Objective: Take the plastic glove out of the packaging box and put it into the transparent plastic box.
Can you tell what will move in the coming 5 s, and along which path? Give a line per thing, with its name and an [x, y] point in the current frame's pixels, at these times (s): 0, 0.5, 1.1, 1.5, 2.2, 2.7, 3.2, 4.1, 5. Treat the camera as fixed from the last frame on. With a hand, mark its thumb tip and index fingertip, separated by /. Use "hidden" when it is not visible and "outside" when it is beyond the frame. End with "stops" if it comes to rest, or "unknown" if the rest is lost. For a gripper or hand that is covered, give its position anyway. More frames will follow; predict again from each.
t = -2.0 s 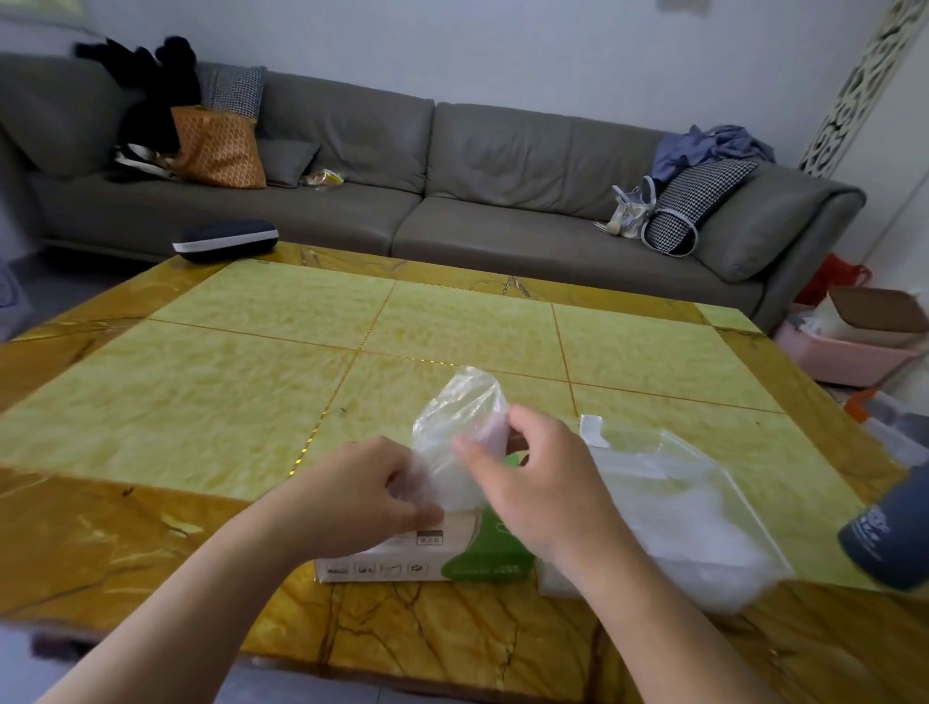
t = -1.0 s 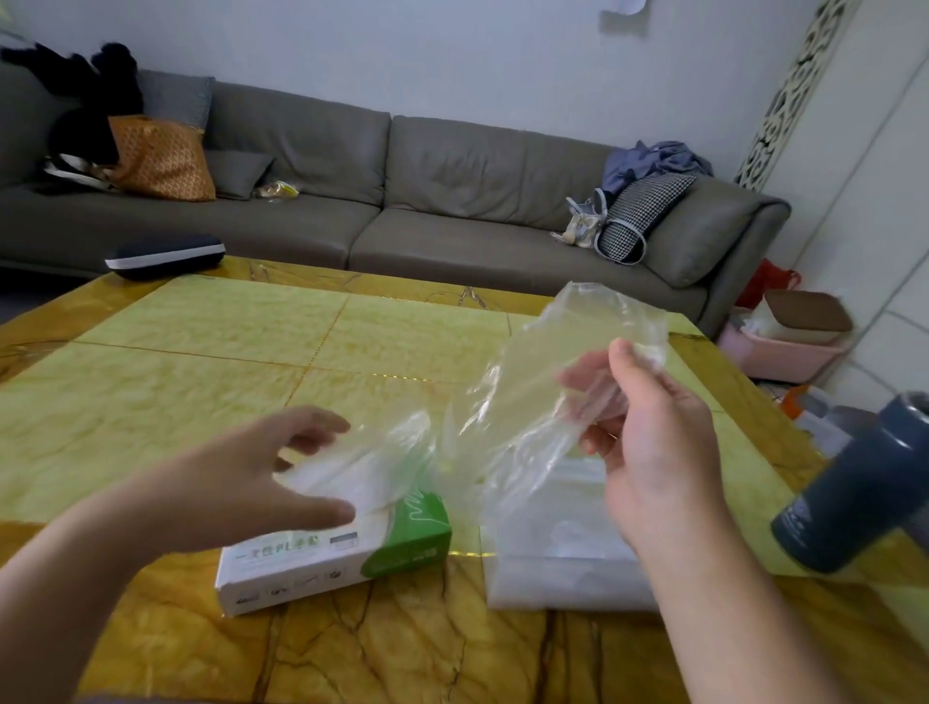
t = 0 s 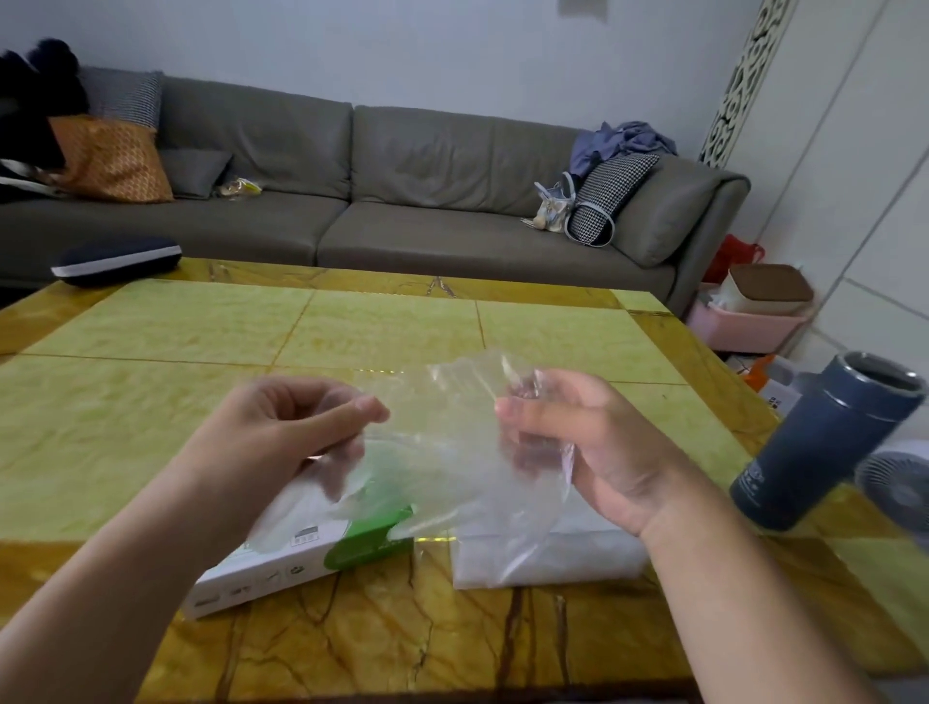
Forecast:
clear plastic glove: [443, 457] [464, 395] [567, 476] [572, 492] [571, 523] [553, 520] [554, 523] hidden hidden
clear plastic glove: [316, 458] [316, 458] [316, 458] [316, 458] [316, 458] [316, 458] [316, 458] [316, 458] [423, 374]
left hand: [372, 406]/[380, 430] [338, 323]/[349, 321] [535, 472]/[555, 486] [527, 503]/[548, 511] [528, 513]/[535, 521] [531, 475]/[560, 501] [526, 530]/[531, 519] [494, 470]/[522, 470] [302, 493]/[318, 443]
right hand: [496, 417]/[510, 413] [561, 374]/[583, 387] [601, 451]/[605, 471] [629, 463]/[640, 464] [591, 470]/[586, 479] [585, 516]/[566, 512] [583, 534]/[595, 526] [598, 496]/[593, 516] [483, 348]/[473, 363]

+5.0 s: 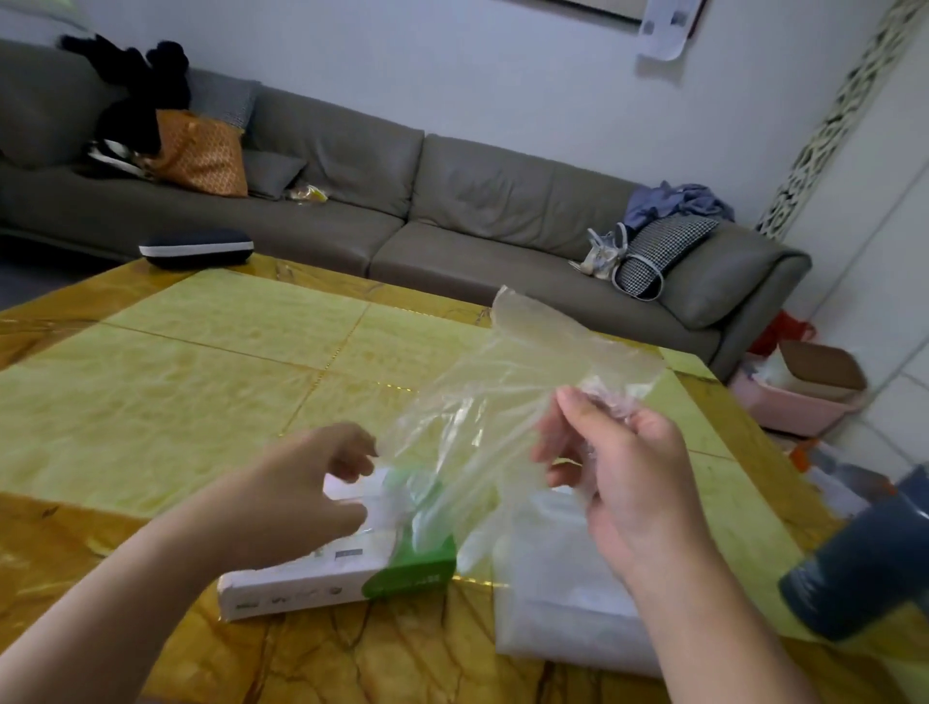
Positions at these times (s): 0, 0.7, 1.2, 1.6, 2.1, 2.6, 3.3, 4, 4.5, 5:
clear plastic glove: [501, 414] [473, 484] [481, 400] [463, 400] [523, 425] [587, 502] [628, 564] [616, 600] [585, 589] [582, 590]
left hand: [359, 510]/[381, 463] [444, 456]/[448, 470] [337, 360]/[407, 405] [531, 476]/[539, 509] [518, 512]/[515, 540] [599, 562]/[559, 622] [601, 583]/[612, 574] [590, 587]/[595, 588] [576, 618]/[577, 567] [554, 579]/[549, 576]
right hand: [563, 398]/[551, 410] [580, 449]/[584, 463] [584, 422]/[588, 434] [555, 431]/[555, 451] [593, 434]/[588, 448] [641, 499]/[641, 509] [694, 567]/[696, 567] [655, 560]/[653, 566] [635, 613]/[626, 598] [624, 618]/[619, 566]

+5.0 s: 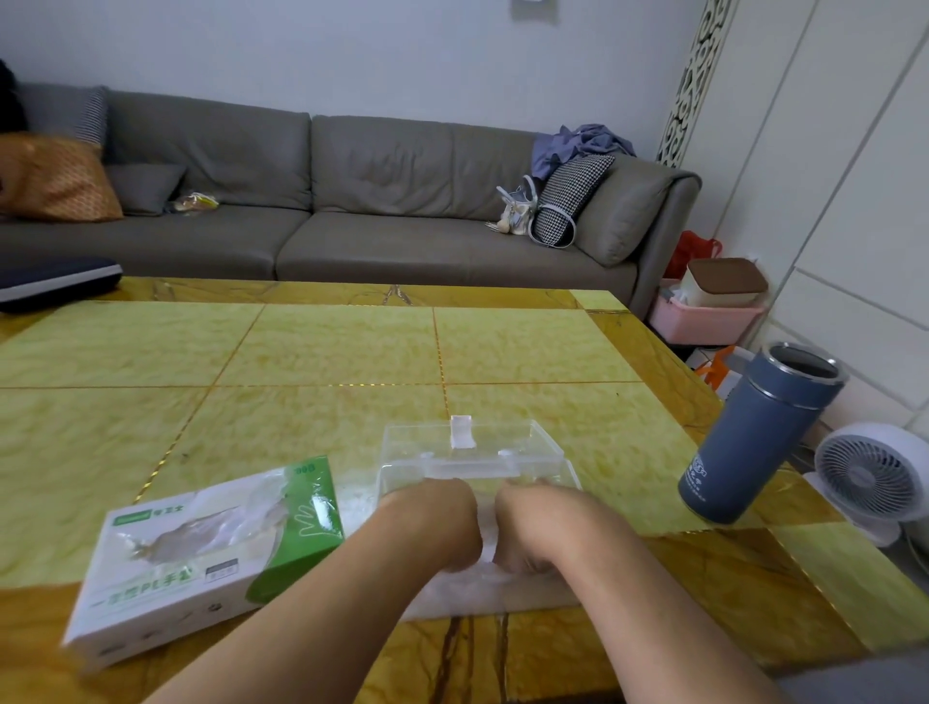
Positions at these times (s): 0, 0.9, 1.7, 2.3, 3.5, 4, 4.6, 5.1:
green and white glove packaging box: [211, 556] [211, 556] [250, 555] [228, 545] [215, 537] stops
clear plastic glove: hidden hidden [291, 486] [342, 390] [312, 430] [287, 520] [380, 424] [410, 398]
left hand: [454, 537]/[450, 535] [251, 478]/[227, 510] [273, 533]/[255, 517] [241, 524]/[226, 527] [184, 373]/[197, 379] [285, 410]/[286, 406] [260, 415]/[238, 471] [360, 396]/[366, 383]
right hand: [521, 556]/[522, 508] [357, 474]/[332, 430] [352, 433]/[344, 464] [472, 327]/[447, 342] [417, 399]/[426, 386] [289, 477]/[301, 433] [432, 382]/[428, 381] [441, 357]/[461, 353]

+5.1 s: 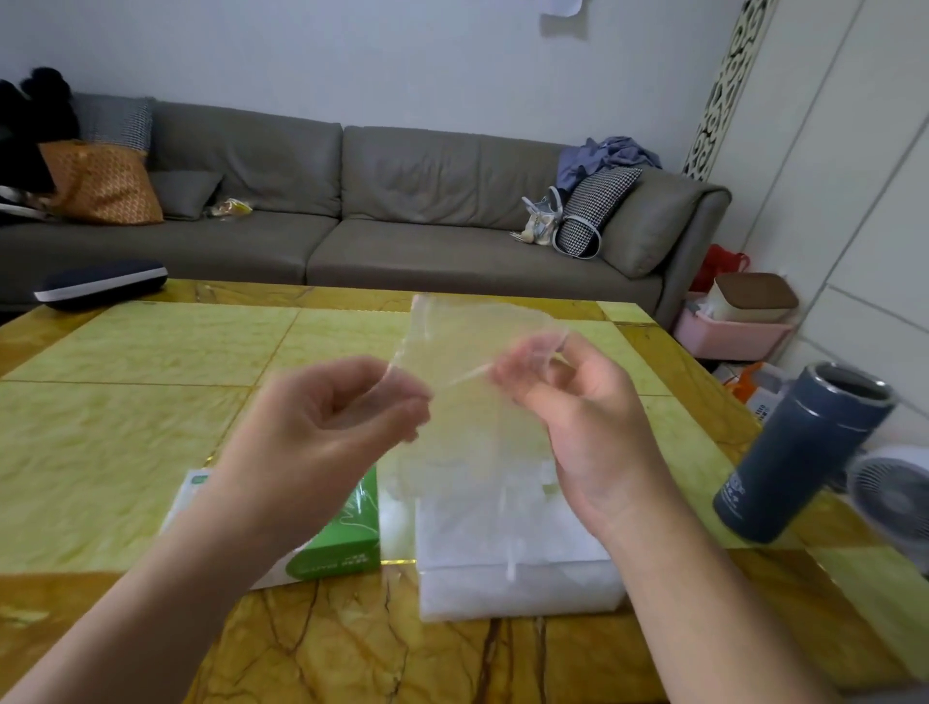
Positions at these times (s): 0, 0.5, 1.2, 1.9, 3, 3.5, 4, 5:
green and white glove packaging box: [305, 537] [305, 537] [305, 537] [305, 537] [305, 537] [305, 537] [305, 537] [256, 526]
clear plastic glove: [472, 406] [505, 419] [536, 494] [547, 531] [524, 575] [522, 541] hidden hidden
clear plastic glove: hidden [318, 450] [318, 450] [318, 450] [318, 450] [318, 450] [318, 450] [260, 377]
left hand: [431, 403]/[435, 391] [498, 519]/[512, 520] [514, 508]/[507, 484] [500, 547]/[505, 544] [507, 533]/[505, 520] [489, 542]/[490, 543] [436, 462]/[462, 446] [204, 346]/[223, 359]
right hand: [498, 368]/[517, 365] [569, 438]/[573, 450] [579, 477]/[592, 494] [593, 465]/[591, 466] [525, 584]/[532, 508] [514, 568]/[538, 506] [564, 533]/[557, 534] [355, 572]/[314, 500]

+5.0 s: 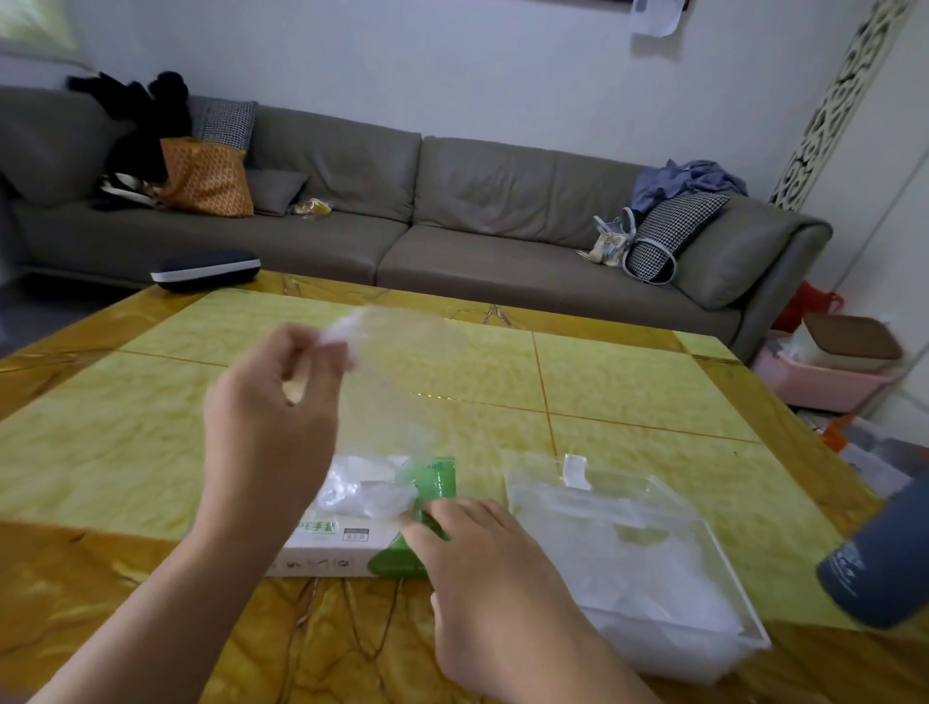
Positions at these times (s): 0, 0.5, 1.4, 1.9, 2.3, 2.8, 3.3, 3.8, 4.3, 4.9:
green and white glove packaging box: [356, 525] [380, 526] stops
clear plastic glove: [380, 380] [464, 422] [445, 388] [604, 508] [661, 385] [645, 536] [648, 587] [626, 583] [608, 581] [603, 582]
left hand: [337, 345]/[351, 359] [406, 377]/[420, 404] [490, 365]/[475, 372] [566, 488]/[610, 458] [596, 467]/[648, 460] [648, 462]/[699, 467] [617, 547]/[628, 560] [612, 613]/[577, 590] [582, 590]/[581, 595] [569, 577]/[573, 573]
right hand: [442, 587]/[404, 506] [485, 447]/[501, 412] [516, 444]/[555, 360] [680, 434]/[651, 448] [752, 408]/[738, 407] [701, 525]/[678, 556] [725, 564]/[694, 607] [699, 588]/[706, 610] [653, 605]/[651, 597] [640, 618]/[632, 573]

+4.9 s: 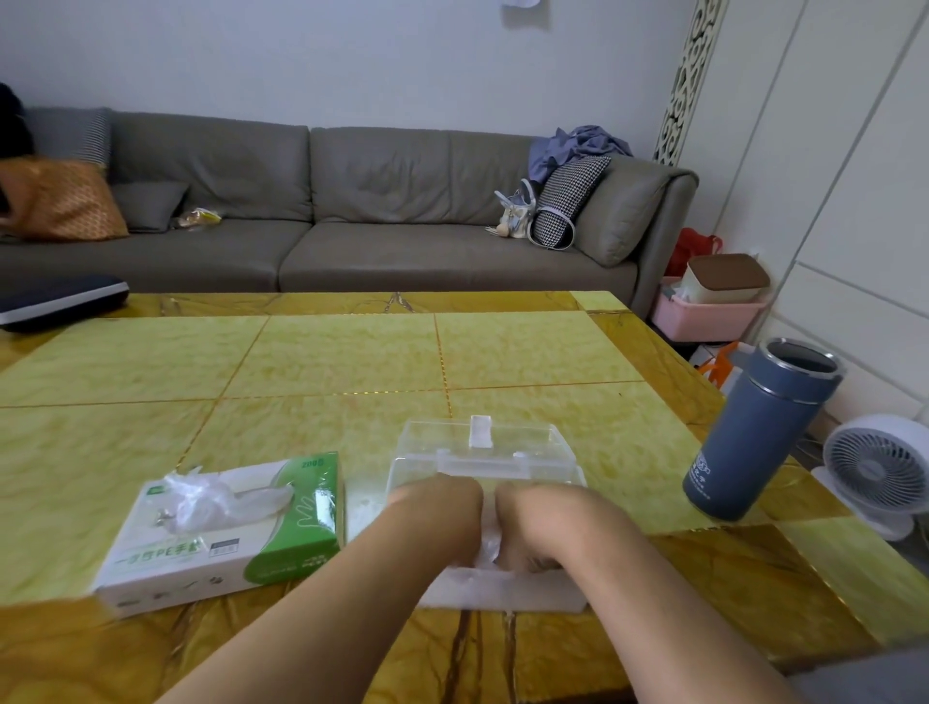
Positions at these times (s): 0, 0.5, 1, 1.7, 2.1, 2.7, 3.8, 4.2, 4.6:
green and white glove packaging box: [222, 534] [222, 534] [222, 534] [181, 578] [172, 592] [158, 597] [206, 577] stops
clear plastic glove: [215, 501] [215, 501] [258, 503] [208, 510] [206, 488] [205, 423] [391, 420] [395, 429] [377, 484]
left hand: [453, 540]/[457, 536] [409, 483]/[460, 473] [235, 485]/[241, 494] [198, 413]/[206, 432] [238, 472]/[207, 466] [169, 404]/[181, 416] [231, 405]/[234, 435] [284, 450]/[292, 462] [334, 457]/[318, 467]
right hand: [519, 562]/[517, 523] [523, 517]/[497, 529] [363, 499]/[306, 475] [290, 580]/[253, 544] [292, 583]/[244, 549] [281, 579]/[237, 545] [423, 399]/[390, 402] [422, 419]/[427, 423] [413, 454]/[420, 450]

